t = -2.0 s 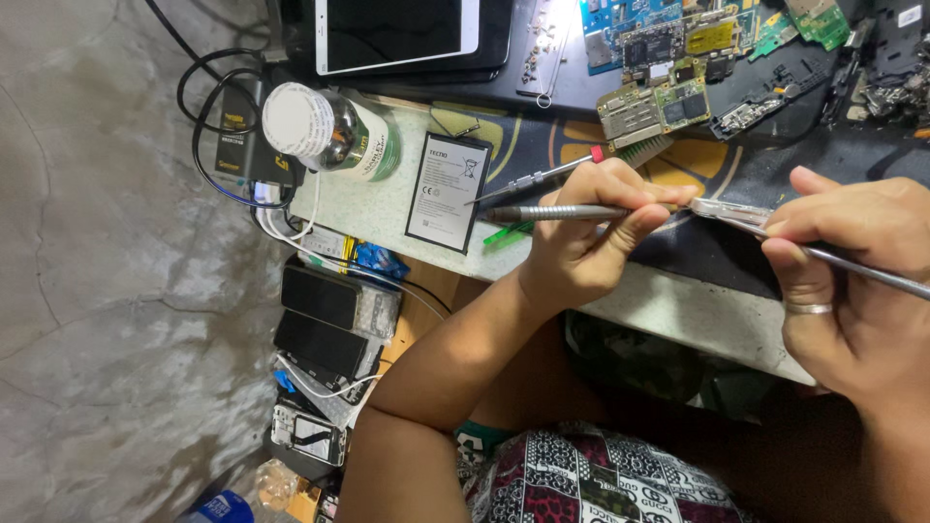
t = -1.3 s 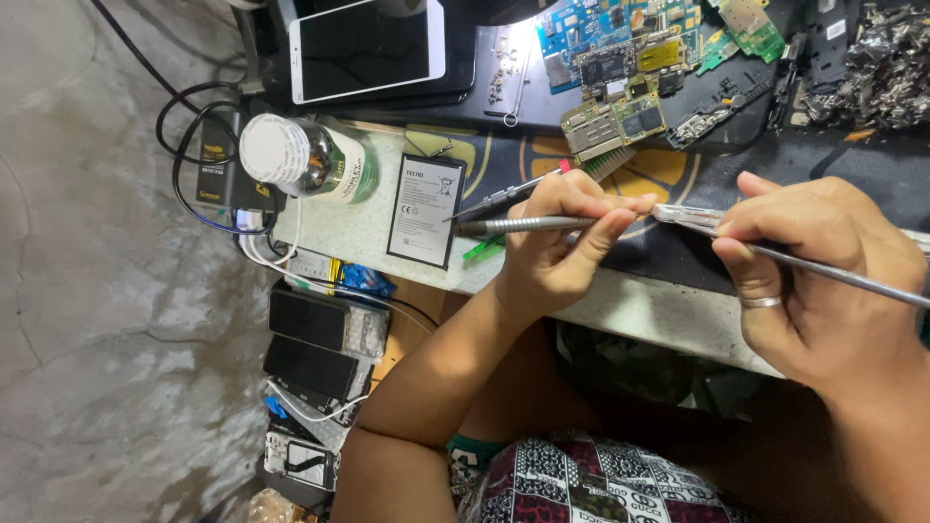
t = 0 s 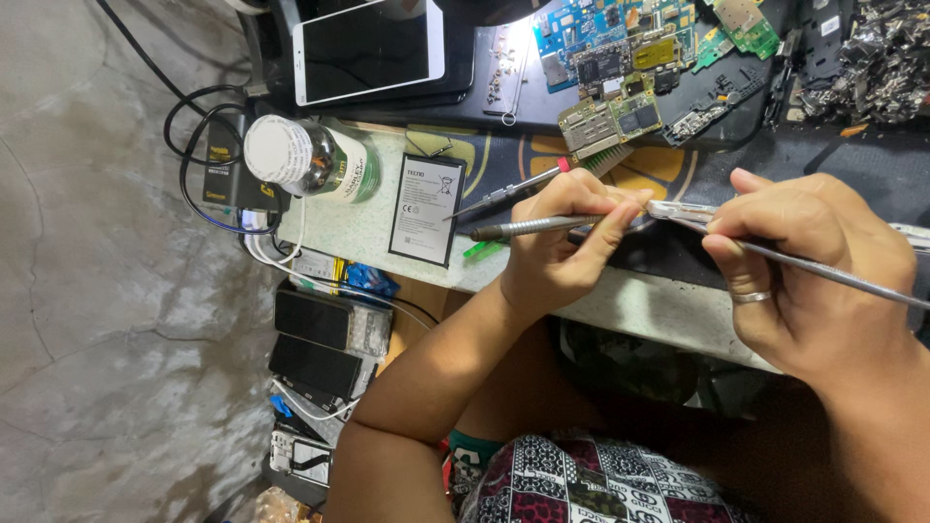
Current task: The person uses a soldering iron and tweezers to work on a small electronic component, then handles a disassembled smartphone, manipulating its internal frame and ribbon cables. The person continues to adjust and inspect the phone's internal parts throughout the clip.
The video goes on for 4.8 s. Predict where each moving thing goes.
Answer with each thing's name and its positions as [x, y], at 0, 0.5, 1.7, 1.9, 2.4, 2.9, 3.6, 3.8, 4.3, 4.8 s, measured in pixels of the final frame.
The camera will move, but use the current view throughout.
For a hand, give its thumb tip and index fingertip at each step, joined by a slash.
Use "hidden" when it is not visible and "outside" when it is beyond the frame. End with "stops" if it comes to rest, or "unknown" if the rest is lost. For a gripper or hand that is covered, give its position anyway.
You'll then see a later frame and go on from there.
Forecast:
silver ribbed-handle precision knife: [559, 222] [564, 223] [566, 211] [561, 212] [547, 211] [497, 236] [622, 316] [634, 324] [582, 318] [536, 261]
thin metal pry tool: [802, 263] [801, 265] [808, 268] [806, 269] [806, 268] [804, 272] [808, 279] [809, 284] [812, 243] [795, 234]
disassembled white smartphone: [770, 221] [772, 222] [775, 223] [775, 222] [779, 221] [778, 223] [779, 227] [780, 226] [754, 219] [734, 220]
left hand: [632, 205]/[612, 211] [634, 209]/[618, 212] [629, 208]/[612, 204] [625, 205]/[610, 204] [606, 204]/[593, 198] [554, 223]/[556, 207] [643, 232]/[658, 214] [632, 235]/[656, 216] [640, 281]/[632, 222] [614, 253]/[592, 225]

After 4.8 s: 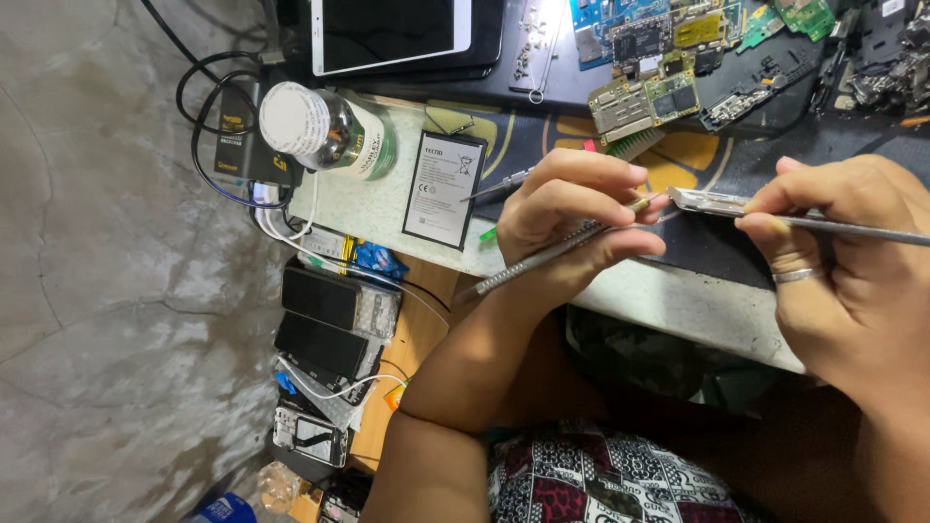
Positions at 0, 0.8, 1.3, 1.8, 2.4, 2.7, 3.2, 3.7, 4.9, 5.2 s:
silver ribbed-handle precision knife: [567, 244] [565, 222] [568, 201] [571, 183] [580, 176] [581, 178] [580, 182] [577, 193] [581, 202] [594, 185]
thin metal pry tool: [843, 228] [841, 233] [830, 245] [853, 242] [854, 225] [864, 237] [855, 312] [857, 211] [861, 222] [868, 248]
disassembled white smartphone: [777, 211] [779, 212] [776, 212] [772, 206] [781, 211] [783, 212] [811, 217] [790, 216] [787, 220] [793, 224]
left hand: [651, 239]/[630, 209] [653, 221]/[638, 201] [656, 203]/[644, 194] [651, 193]/[643, 196] [662, 188]/[650, 190] [667, 189]/[653, 187] [667, 190]/[653, 186] [658, 202]/[646, 194] [679, 214]/[663, 206] [685, 207]/[665, 208]
right hand: [741, 211]/[771, 215] [742, 213]/[776, 216] [727, 209]/[762, 213] [769, 226]/[773, 239] [850, 207]/[828, 224] [815, 228]/[818, 236] [750, 226]/[783, 217] [795, 202]/[814, 204] [792, 209]/[800, 215] [803, 234]/[812, 252]

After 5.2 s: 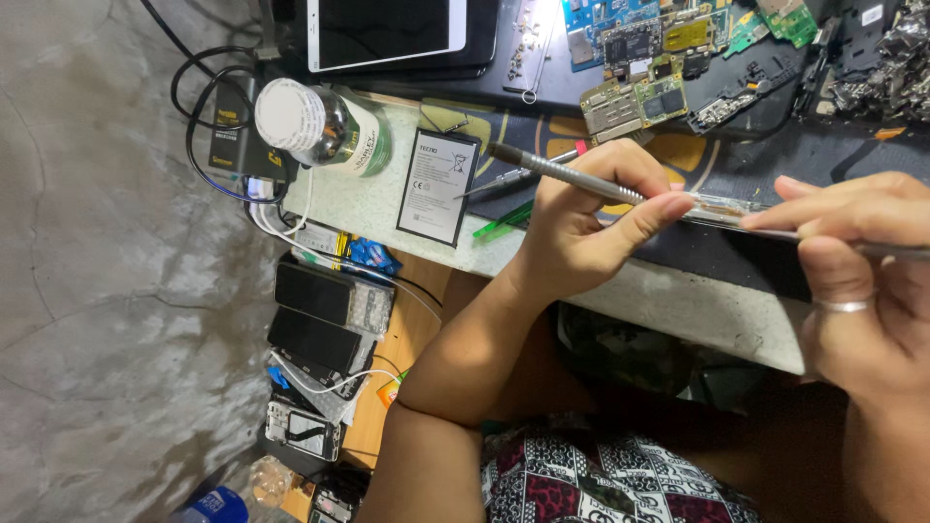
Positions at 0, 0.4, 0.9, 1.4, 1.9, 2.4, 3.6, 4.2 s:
silver ribbed-handle precision knife: [590, 183] [590, 179] [581, 187] [562, 186] [572, 181] [567, 169] [574, 175] [583, 175]
thin metal pry tool: [857, 245] [839, 267] [838, 259] [832, 271] [821, 247] [836, 234] [815, 219] [808, 222]
disassembled white smartphone: [785, 222] [787, 220] [793, 218] [787, 216] [776, 214] [790, 208] [759, 201] [756, 203]
left hand: [680, 205]/[660, 206] [680, 198]/[659, 202] [676, 202]/[655, 198] [644, 186]/[636, 188] [642, 191]/[619, 184] [612, 166]/[612, 164] [636, 170]/[622, 184] [641, 167]/[624, 180]
right hand: [794, 232]/[802, 249] [761, 234]/[781, 238] [745, 225]/[760, 226] [727, 225]/[755, 224] [739, 236]/[755, 212] [743, 221]/[761, 202] [760, 216]/[771, 207] [752, 220]/[764, 210]

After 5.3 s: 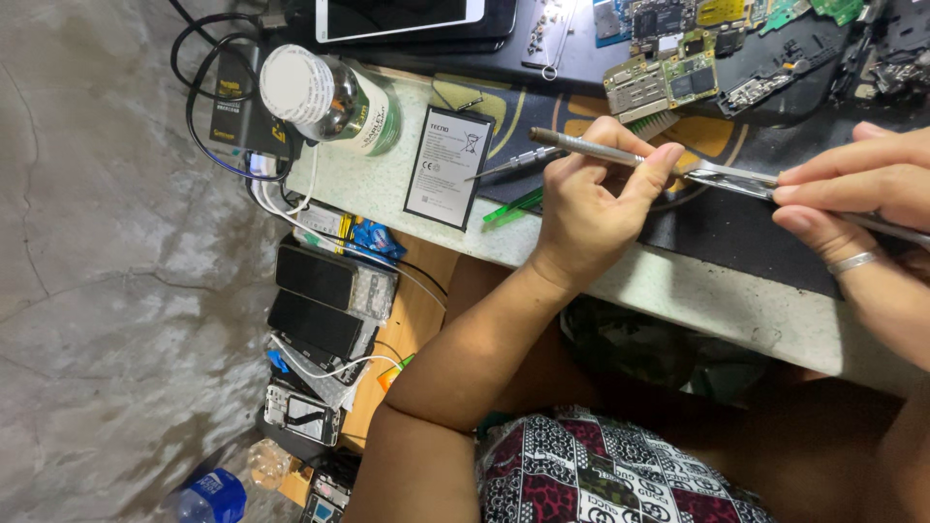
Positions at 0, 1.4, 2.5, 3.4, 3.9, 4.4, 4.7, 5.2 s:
silver ribbed-handle precision knife: [613, 155] [612, 153] [595, 154] [595, 193] [600, 189] [605, 178] [608, 169] [751, 48]
thin metal pry tool: [850, 216] [860, 221] [825, 262] [838, 298] [852, 287] [860, 270] [867, 268] outside
disassembled white smartphone: [792, 192] [809, 190] [790, 202] [793, 187] [804, 193] [808, 196] [806, 192] [871, 117]
left hand: [673, 150]/[651, 156] [674, 155]/[657, 154] [654, 158]/[632, 147] [674, 185]/[648, 167] [671, 184]/[644, 173] [673, 172]/[653, 164] [674, 173]/[653, 156] [784, 97]/[789, 43]
right hand: [786, 210]/[795, 202] [785, 210]/[802, 199] [762, 248]/[777, 226] [755, 263]/[766, 230] [757, 239]/[780, 213] [772, 240]/[794, 198] [782, 242]/[794, 200] [929, 164]/outside

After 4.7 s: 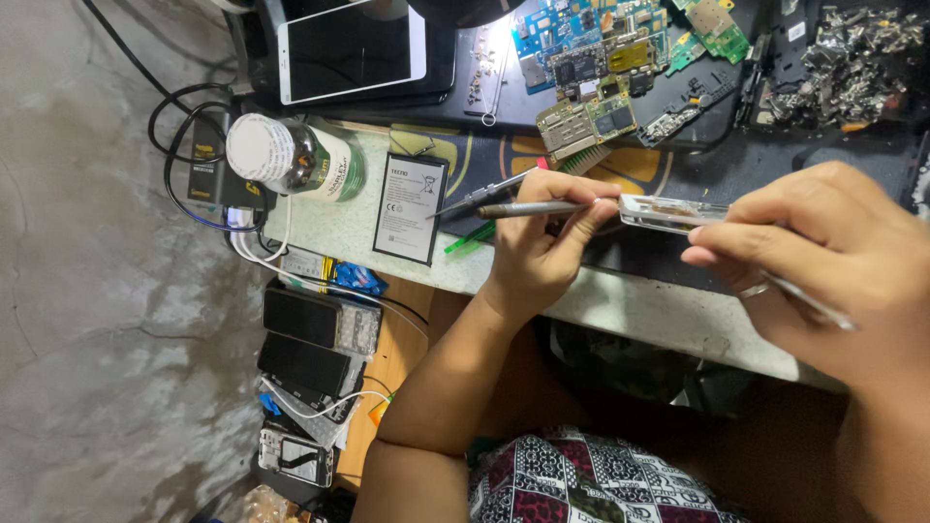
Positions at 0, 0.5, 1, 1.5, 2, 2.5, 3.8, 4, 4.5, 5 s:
silver ribbed-handle precision knife: [549, 208] [634, 107] outside [735, 31] [682, 60] [675, 189] [705, 219] [738, 244] [640, 239] [667, 329]
thin metal pry tool: [777, 283] outside outside outside outside outside outside outside outside outside
disassembled white smartphone: [719, 218] [753, 153] [795, 153] [751, 173] [802, 162] [834, 208] [830, 197] [829, 201] [842, 197] [849, 189]
left hand: [609, 207]/[586, 194] [671, 144]/[662, 102] [800, 66]/outside [756, 108]/[740, 28] [777, 151]/[774, 71] [812, 254]/[777, 210] [834, 267]/[796, 218] [846, 279]/[822, 227] [831, 284]/[768, 245] [817, 311]/[783, 262]
right hand: [707, 264]/[706, 227] [818, 186]/[837, 182] [902, 167]/[886, 175] [882, 189]/[870, 192] outside outside/[929, 237] outside/[924, 218] outside/[914, 218] outside/[925, 210] outside

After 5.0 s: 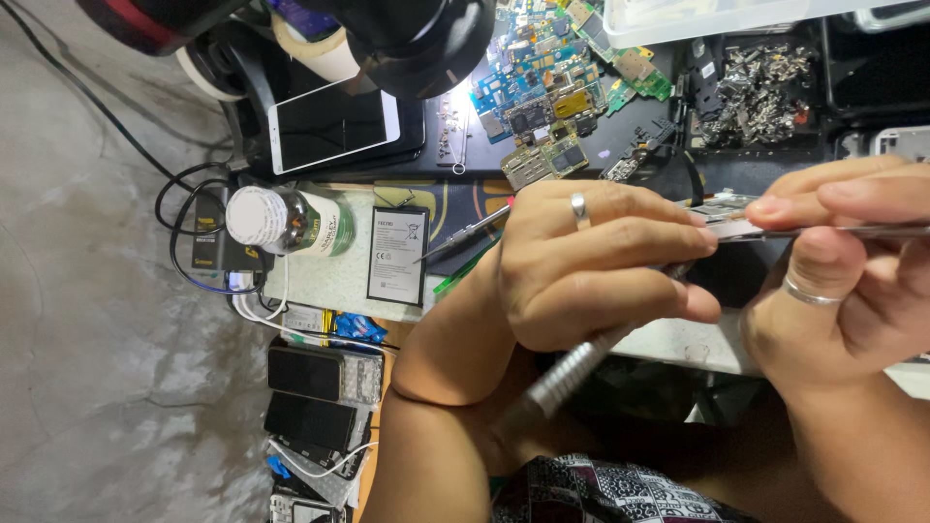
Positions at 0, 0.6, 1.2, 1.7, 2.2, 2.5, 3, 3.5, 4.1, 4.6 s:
silver ribbed-handle precision knife: [593, 353] [743, 400] [874, 318] [762, 298] [680, 310] [696, 315] [737, 309] [724, 271] [677, 300] [639, 310]
thin metal pry tool: [865, 230] [882, 239] [899, 242] [890, 241] [862, 236] [861, 235] [865, 227] [871, 251] [872, 253] [862, 250]
left hand: [714, 327]/[675, 288] [709, 305]/[738, 295] [740, 279]/[784, 245] [744, 252]/[750, 219] [753, 280]/[717, 237] [739, 267]/[722, 245] [713, 259]/[731, 237] [722, 250]/[738, 211] [746, 273]/[720, 230] [732, 278]/[699, 240]
right hand: [901, 247]/[828, 218] [900, 247]/[829, 217] [889, 252]/[829, 221] [868, 246]/[821, 221] [849, 249]/[817, 222] [844, 241]/[813, 216] [822, 228]/[801, 209] [802, 247]/[794, 226] [793, 238]/[793, 222] [779, 231]/[785, 220]

